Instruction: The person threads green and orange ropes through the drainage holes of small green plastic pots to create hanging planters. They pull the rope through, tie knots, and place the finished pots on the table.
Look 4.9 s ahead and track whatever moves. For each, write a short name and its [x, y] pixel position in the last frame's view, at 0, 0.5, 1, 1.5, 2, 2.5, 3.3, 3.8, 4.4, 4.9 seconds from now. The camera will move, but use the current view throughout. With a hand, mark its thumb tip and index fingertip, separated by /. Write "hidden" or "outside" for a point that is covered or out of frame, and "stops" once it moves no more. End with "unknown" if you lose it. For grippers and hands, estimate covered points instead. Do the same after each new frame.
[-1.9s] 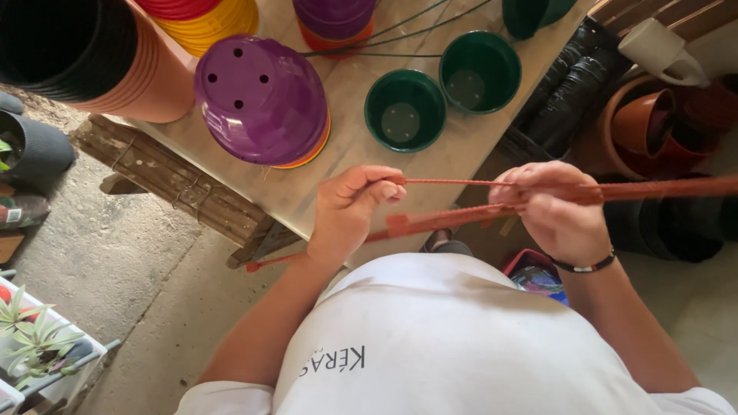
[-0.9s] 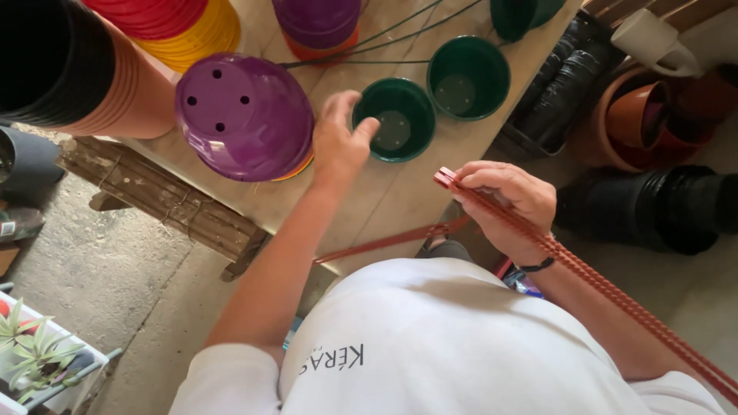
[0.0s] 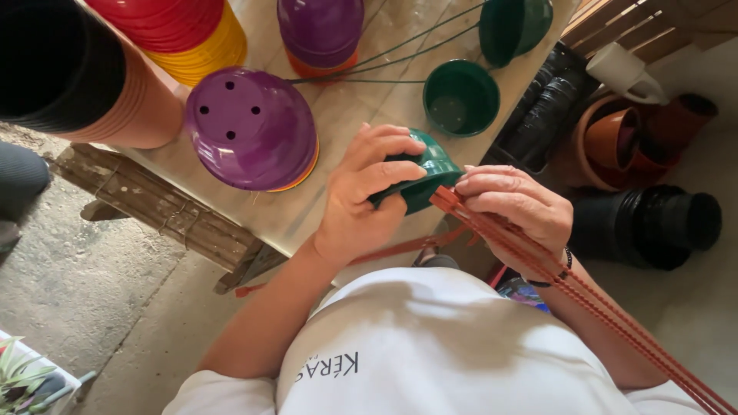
small dark green plastic pot: [422, 171] [406, 203] [408, 215] [416, 240] [415, 208] [416, 209] [422, 220] [418, 228] [420, 224] [414, 200]
orange three-strand plastic pot hanger: [600, 307] [588, 323] [587, 325] [586, 337] [605, 296] [607, 310] [596, 343] [596, 340] [592, 338] [594, 306]
left hand: [398, 188]/[427, 177] [412, 205]/[437, 183] [394, 207]/[420, 166] [410, 210]/[438, 173] [400, 205]/[437, 176] [415, 212]/[446, 185] [420, 213]/[448, 190] [419, 219]/[445, 187] [410, 204]/[442, 170] [384, 183]/[401, 133]
right hand: [464, 218]/[467, 210] [456, 233]/[455, 220] [461, 231]/[454, 220] [452, 229]/[447, 226] [475, 202]/[491, 200] [461, 205]/[476, 194] [461, 213]/[468, 207] [457, 207]/[464, 200] [456, 201]/[464, 197] [431, 244]/[420, 193]

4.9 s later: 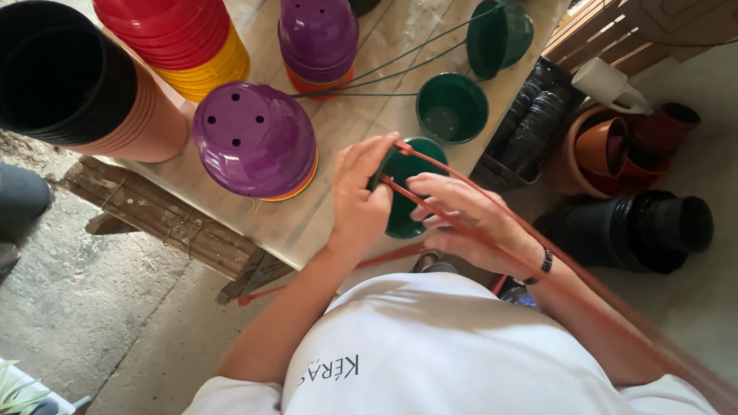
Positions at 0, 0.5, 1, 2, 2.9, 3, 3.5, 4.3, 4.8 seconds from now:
small dark green plastic pot: [408, 188] [389, 189] [391, 199] [385, 208] [385, 208] [385, 208] [385, 208] [385, 208] [393, 214]
orange three-strand plastic pot hanger: [582, 288] [521, 68] [589, 60] [476, 62] [431, 73] [423, 77] [326, 118] [461, 83] [560, 155]
left hand: [380, 184]/[395, 135] [355, 191]/[357, 152] [371, 188]/[352, 156] [399, 221]/[398, 222] [406, 201]/[409, 198] [408, 201]/[412, 199] [411, 204]/[413, 193] [391, 228]/[396, 217] [390, 199]/[391, 179]
right hand: [427, 238]/[415, 190] [457, 191]/[454, 190] [437, 199]/[434, 197] [427, 199]/[425, 196] [422, 209]/[413, 200] [424, 207]/[418, 199] [411, 200]/[408, 194] [421, 180]/[423, 183] [414, 184]/[412, 188]

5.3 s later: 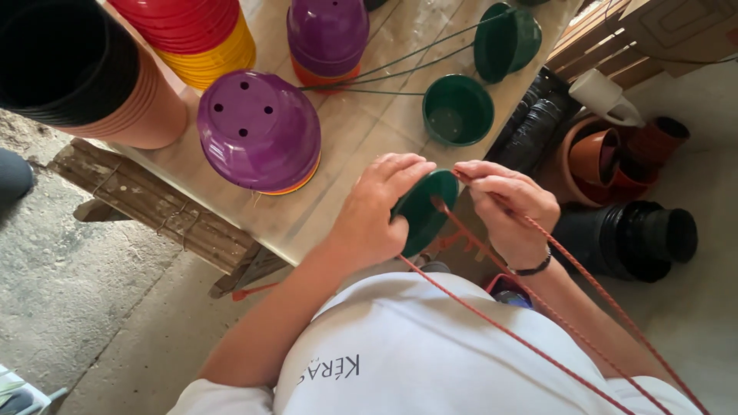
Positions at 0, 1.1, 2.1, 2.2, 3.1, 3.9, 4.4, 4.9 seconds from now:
small dark green plastic pot: [422, 212] [434, 220] [419, 257] [421, 248] [422, 223] [419, 220] [419, 221] [426, 234]
orange three-strand plastic pot hanger: [565, 326] [582, 340] [571, 341] [570, 341] [578, 343] [579, 329] [580, 339] [579, 324]
left hand: [391, 215]/[433, 164] [409, 221]/[445, 171] [396, 252]/[441, 205] [395, 241]/[442, 195] [404, 214]/[440, 172] [409, 217]/[442, 176] [409, 218]/[439, 174] [420, 235]/[449, 192]
right hand: [456, 188]/[464, 187] [470, 202]/[472, 204] [464, 227]/[460, 231] [462, 223]/[461, 225] [465, 195]/[458, 209] [453, 192]/[459, 206] [453, 187]/[453, 205] [440, 177]/[447, 194]

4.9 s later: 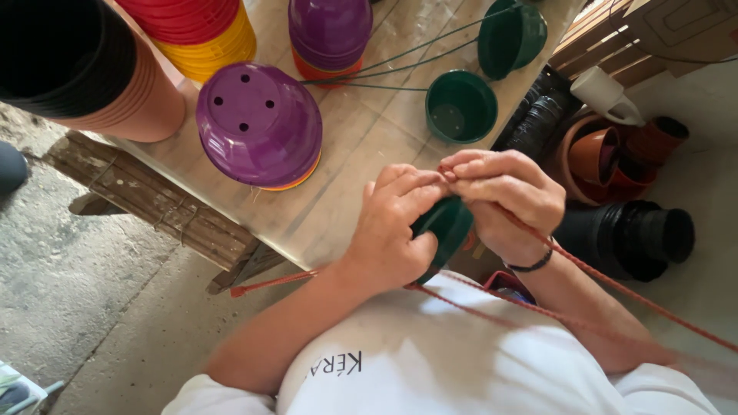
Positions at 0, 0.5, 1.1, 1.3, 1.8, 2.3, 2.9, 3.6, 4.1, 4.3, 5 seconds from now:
small dark green plastic pot: [436, 234] [427, 216] [426, 219] [426, 219] [425, 214] [426, 213] [424, 211] [420, 207] [410, 200] [406, 195] [399, 182]
orange three-strand plastic pot hanger: [588, 326] [582, 339] [584, 336] [584, 348] [585, 353] [585, 351] [585, 340] [580, 312] [584, 259] [587, 232] [595, 120]
left hand: [425, 233]/[455, 190] [411, 214]/[447, 171] [408, 216]/[446, 173] [406, 222]/[447, 172] [410, 219]/[445, 171] [411, 218]/[443, 173] [412, 219]/[441, 172] [408, 213]/[437, 167] [385, 194]/[410, 143] [382, 188]/[402, 137] [369, 185]/[369, 133]
right hand: [448, 175]/[456, 192] [461, 187]/[465, 207] [462, 192]/[462, 210] [461, 191]/[461, 209] [470, 194]/[461, 208] [465, 186]/[459, 203] [459, 183]/[456, 203] [453, 174]/[449, 190] [451, 171]/[448, 162] [432, 207]/[424, 187] [474, 155]/[471, 157]

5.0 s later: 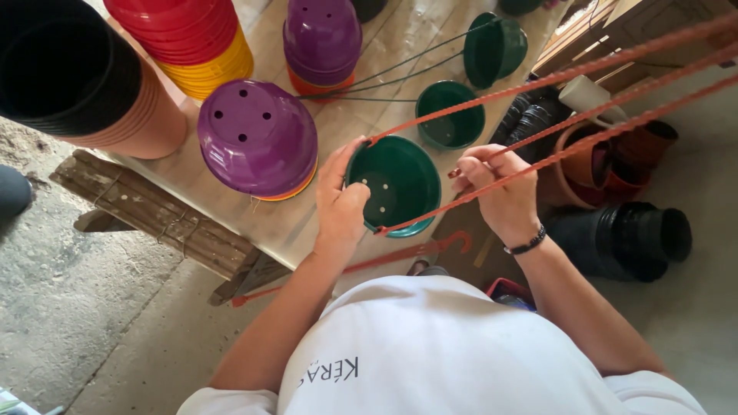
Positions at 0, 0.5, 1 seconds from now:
small dark green plastic pot: [392, 187] [416, 211] [415, 216]
orange three-strand plastic pot hanger: [571, 120] [585, 193] [578, 232]
left hand: [364, 191]/[361, 141] [392, 180]/[400, 166] [393, 204]/[420, 167]
right hand: [462, 158]/[459, 160] [439, 183]/[443, 165] [435, 174]/[444, 172]

